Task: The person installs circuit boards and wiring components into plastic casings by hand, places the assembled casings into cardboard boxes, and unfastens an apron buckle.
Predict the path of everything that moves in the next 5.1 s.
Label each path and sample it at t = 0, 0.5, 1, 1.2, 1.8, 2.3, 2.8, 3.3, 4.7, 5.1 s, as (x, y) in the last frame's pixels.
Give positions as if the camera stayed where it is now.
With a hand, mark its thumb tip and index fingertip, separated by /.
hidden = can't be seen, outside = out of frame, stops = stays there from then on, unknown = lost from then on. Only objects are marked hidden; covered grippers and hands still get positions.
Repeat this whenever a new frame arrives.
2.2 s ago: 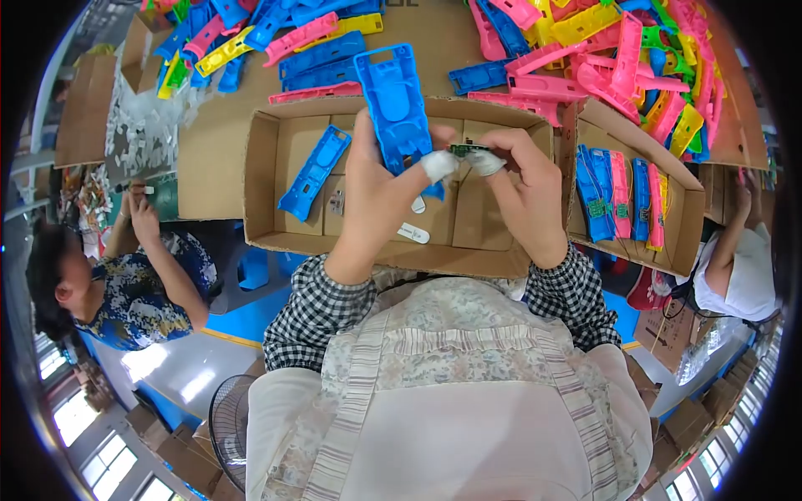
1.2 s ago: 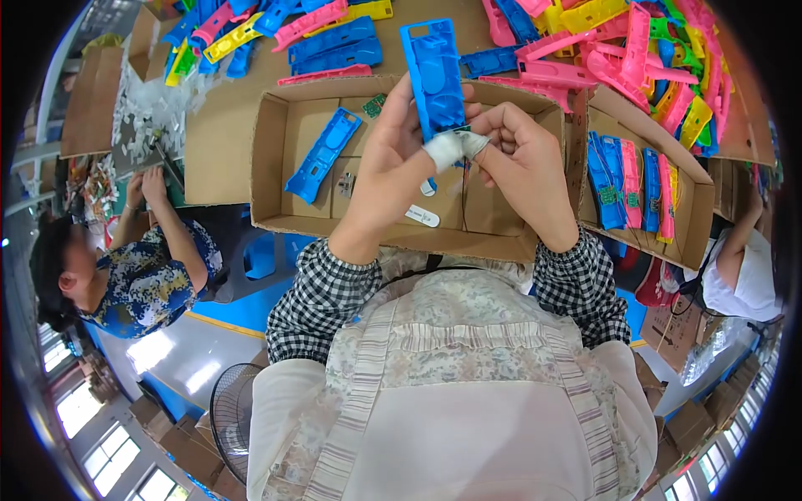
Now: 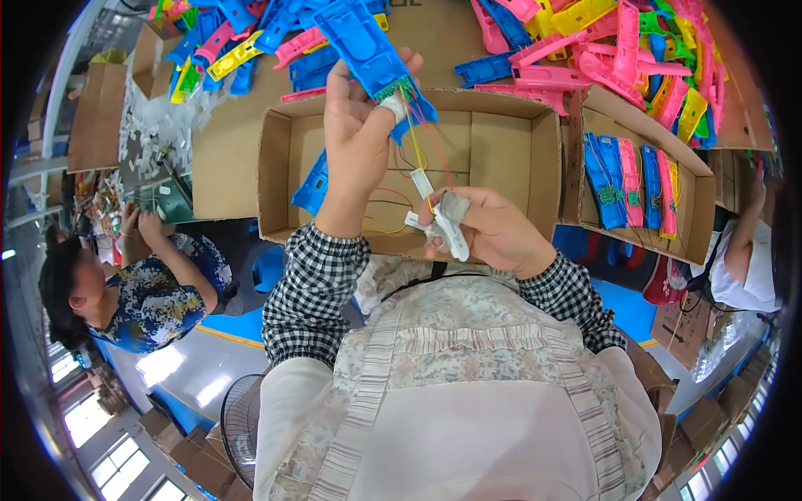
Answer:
blue plastic casing: (373, 60) (365, 72) (452, 111) (451, 112) (454, 105) (484, 93) (474, 100) (480, 162) (553, 134) (553, 136)
green circuit board with wires: (393, 91) (375, 115) (445, 149) (449, 149) hidden hidden hidden (469, 214) hidden hidden
left hand: (398, 103)/(376, 49) (378, 118)/(355, 70) (439, 156)/(445, 97) (439, 155)/(441, 95) (451, 173)/(438, 99) (465, 158)/(465, 100) (452, 167)/(446, 116) (457, 214)/(470, 151) (476, 168)/(510, 129) (481, 183)/(515, 138)
right hand: (452, 204)/(421, 212) (491, 154)/(476, 149) (545, 100)/(541, 82) (536, 88)/(519, 68) (512, 81)/(490, 57) (513, 94)/(502, 71) (503, 94)/(492, 75) (501, 116)/(498, 90) (557, 138)/(542, 103) (551, 146)/(546, 108)

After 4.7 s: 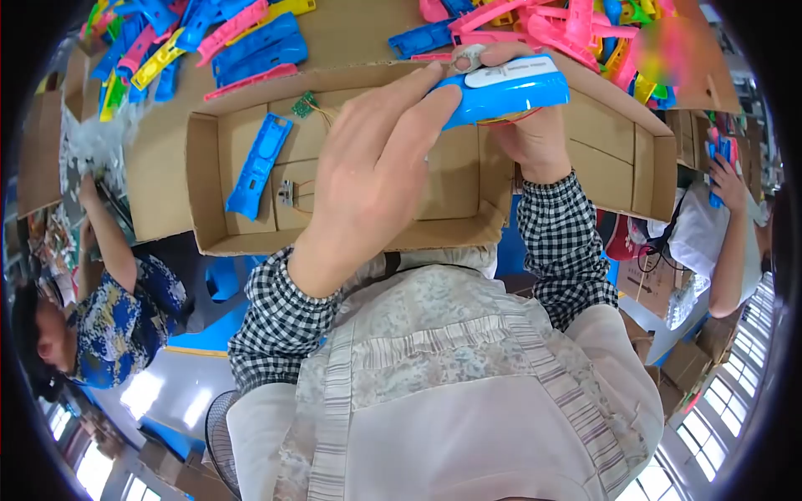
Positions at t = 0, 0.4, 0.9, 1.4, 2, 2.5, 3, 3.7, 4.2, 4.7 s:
blue plastic casing: (501, 94) (506, 100) (477, 79) (446, 83) (440, 93) (628, 117) (582, 133) stops
blue plastic casing: (259, 165) (259, 165) (259, 165) (259, 165) (259, 165) (265, 140) (217, 131) (304, 115) (349, 107) (357, 96)
green circuit board with wires: (305, 105) (305, 105) (305, 105) (305, 105) (305, 105) (305, 105) (305, 105) (366, 136) (397, 114) (385, 137)
left hand: (413, 141)/(449, 91) (420, 157)/(456, 102) (412, 125)/(427, 71) (396, 116)/(423, 58) (398, 115)/(417, 81) (254, 145)/(244, 111) (241, 142)/(222, 135) (326, 158)/(304, 117) (368, 133)/(337, 99) (331, 102)/(354, 72)
right hand: (505, 98)/(486, 61) (500, 108)/(491, 66) (478, 88)/(470, 44) (478, 82)/(463, 50) (458, 109)/(449, 72) (628, 88)/(642, 62) (319, 112)/(294, 100) (374, 144)/(350, 125) (413, 127)/(411, 113) (410, 139)/(403, 127)

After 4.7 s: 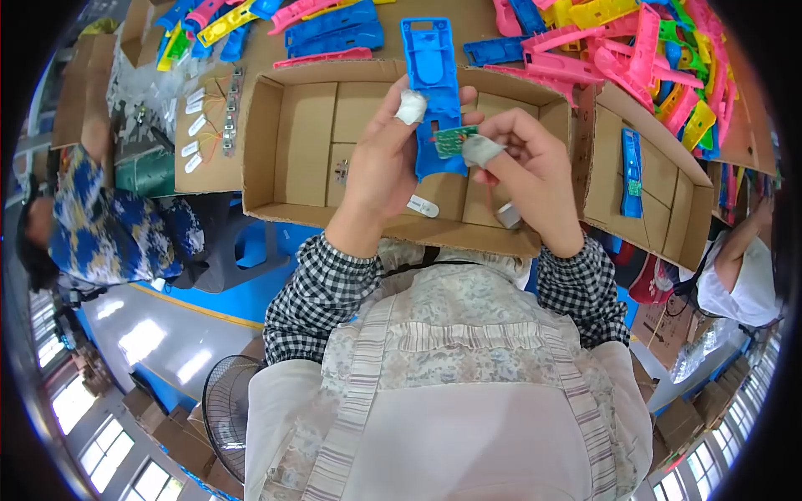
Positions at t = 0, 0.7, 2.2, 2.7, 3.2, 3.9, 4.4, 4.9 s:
blue plastic casing: (434, 95) (438, 85) (458, 113) (484, 119) (526, 146) (642, 128) (618, 169) (612, 167)
green circuit board with wires: (454, 140) (452, 133) (451, 149) (467, 159) (505, 189) (582, 186) (616, 187) (615, 185)
pink plastic casing: hidden hidden outside outside outside outside outside (270, 87)
left hand: (416, 96)/(439, 72) (449, 153)/(437, 73) (450, 151)/(457, 94) (463, 166)/(467, 101) (525, 201)/(527, 110) (592, 135)/(592, 54) outside (267, 76)/(282, 51)
right hand: (483, 148)/(478, 135) (472, 149)/(471, 137) (521, 64)/(511, 34) (528, 86)/(520, 48) (537, 115)/(534, 86) (655, 130)/(656, 106) (621, 149)/(623, 124) (438, 177)/(410, 160)

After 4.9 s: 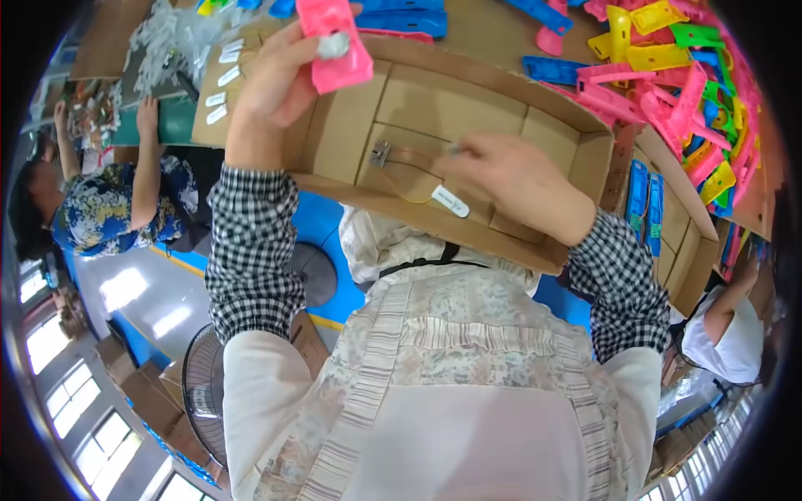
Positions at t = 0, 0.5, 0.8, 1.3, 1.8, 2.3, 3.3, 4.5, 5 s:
pink plastic casing: (333, 41) (284, 52) (447, 61) (509, 82) (498, 57) (489, 81) (519, 84) (503, 108) (548, 165)
green circuit board with wires: (380, 154) (397, 122) (504, 131) (544, 143) (554, 129) (546, 146) (514, 129) hidden (528, 210)
left hand: (335, 30)/(351, 10) (332, 86)/(318, 59) (475, 140)/(467, 99) (517, 154)/(514, 102) (526, 132)/(514, 87) (460, 63)/(483, 57) (513, 129)/(514, 72) (462, 150)/(488, 88) (541, 203)/(548, 116)
right hand: (482, 177)/(458, 154) (405, 129)/(406, 119) (523, 145)/(500, 122) (546, 160)/(548, 139) (551, 151)/(562, 141) (563, 159)/(559, 151) (515, 151)/(498, 138) (545, 94)/(549, 60) (564, 124)/(568, 93)

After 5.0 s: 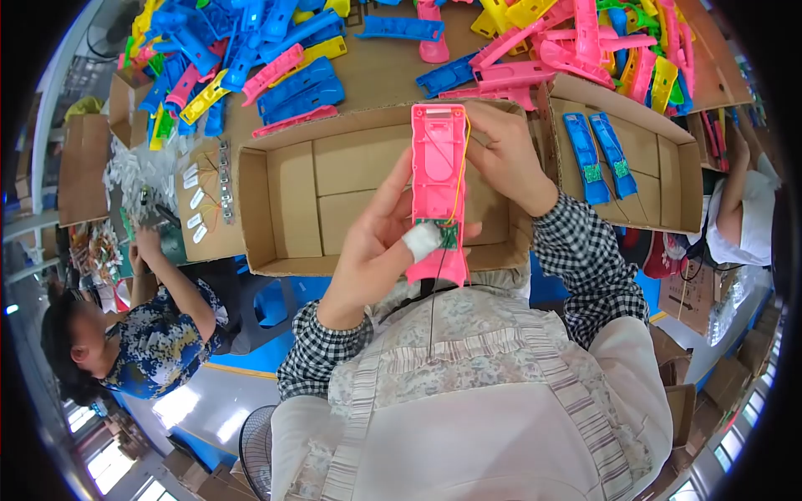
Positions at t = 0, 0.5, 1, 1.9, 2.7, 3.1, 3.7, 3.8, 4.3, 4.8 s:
pink plastic casing: (439, 188) (497, 170) (574, 111) (658, 159) (640, 175) stops
green circuit board with wires: (439, 233) (496, 209) (567, 134) (657, 177) (644, 189) stops
strip of wired green circuit boards: (226, 182) (226, 182) (226, 182) hidden (388, 182) (396, 154) (378, 143) (381, 149) (386, 153) (381, 160)
left hand: (439, 226)/(421, 145) (486, 211)/(465, 135) (475, 167)/(465, 94) (194, 212)/(187, 199) (332, 191)/(382, 175) (364, 167)/(371, 153) (365, 166)/(375, 144) (360, 162)/(372, 137) (363, 167)/(369, 145) (370, 167)/(377, 154)
right hand: (456, 134)/(444, 106) (500, 146)/(485, 118) (591, 89)/(588, 75) (660, 137)/(657, 124) (457, 169)/(436, 128) (432, 163)/(430, 148) (435, 157)/(434, 143) (446, 161)/(443, 147) (469, 160)/(453, 133) (397, 166)/(398, 156)

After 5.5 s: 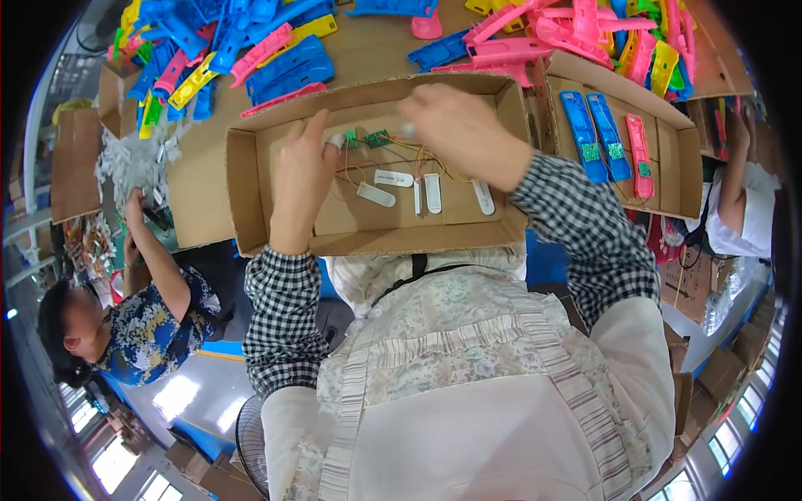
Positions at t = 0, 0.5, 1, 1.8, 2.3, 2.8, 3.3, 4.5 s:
green circuit board with wires: (450, 112) (444, 111) (459, 106) (447, 123) (466, 133) (470, 124) (398, 115) (391, 130)
blue plastic casing: (393, 6) (393, 6) (393, 6) (393, 6) (393, 6) (410, 15) (337, 103) (366, 91)
left hand: (330, 142)/(328, 120) (417, 129)/(427, 101) (349, 138)/(349, 111) (411, 152)/(422, 125) (364, 29)/(371, 32) (392, 28)/(388, 11) (304, 93)/(351, 83) (379, 138)/(369, 82)
right hand: (425, 125)/(418, 112) (454, 118)/(450, 99) (465, 115)/(457, 94) (451, 138)/(456, 128) (483, 138)/(472, 124) (489, 129)/(485, 118) (419, 111)/(411, 108) (406, 137)/(391, 136)

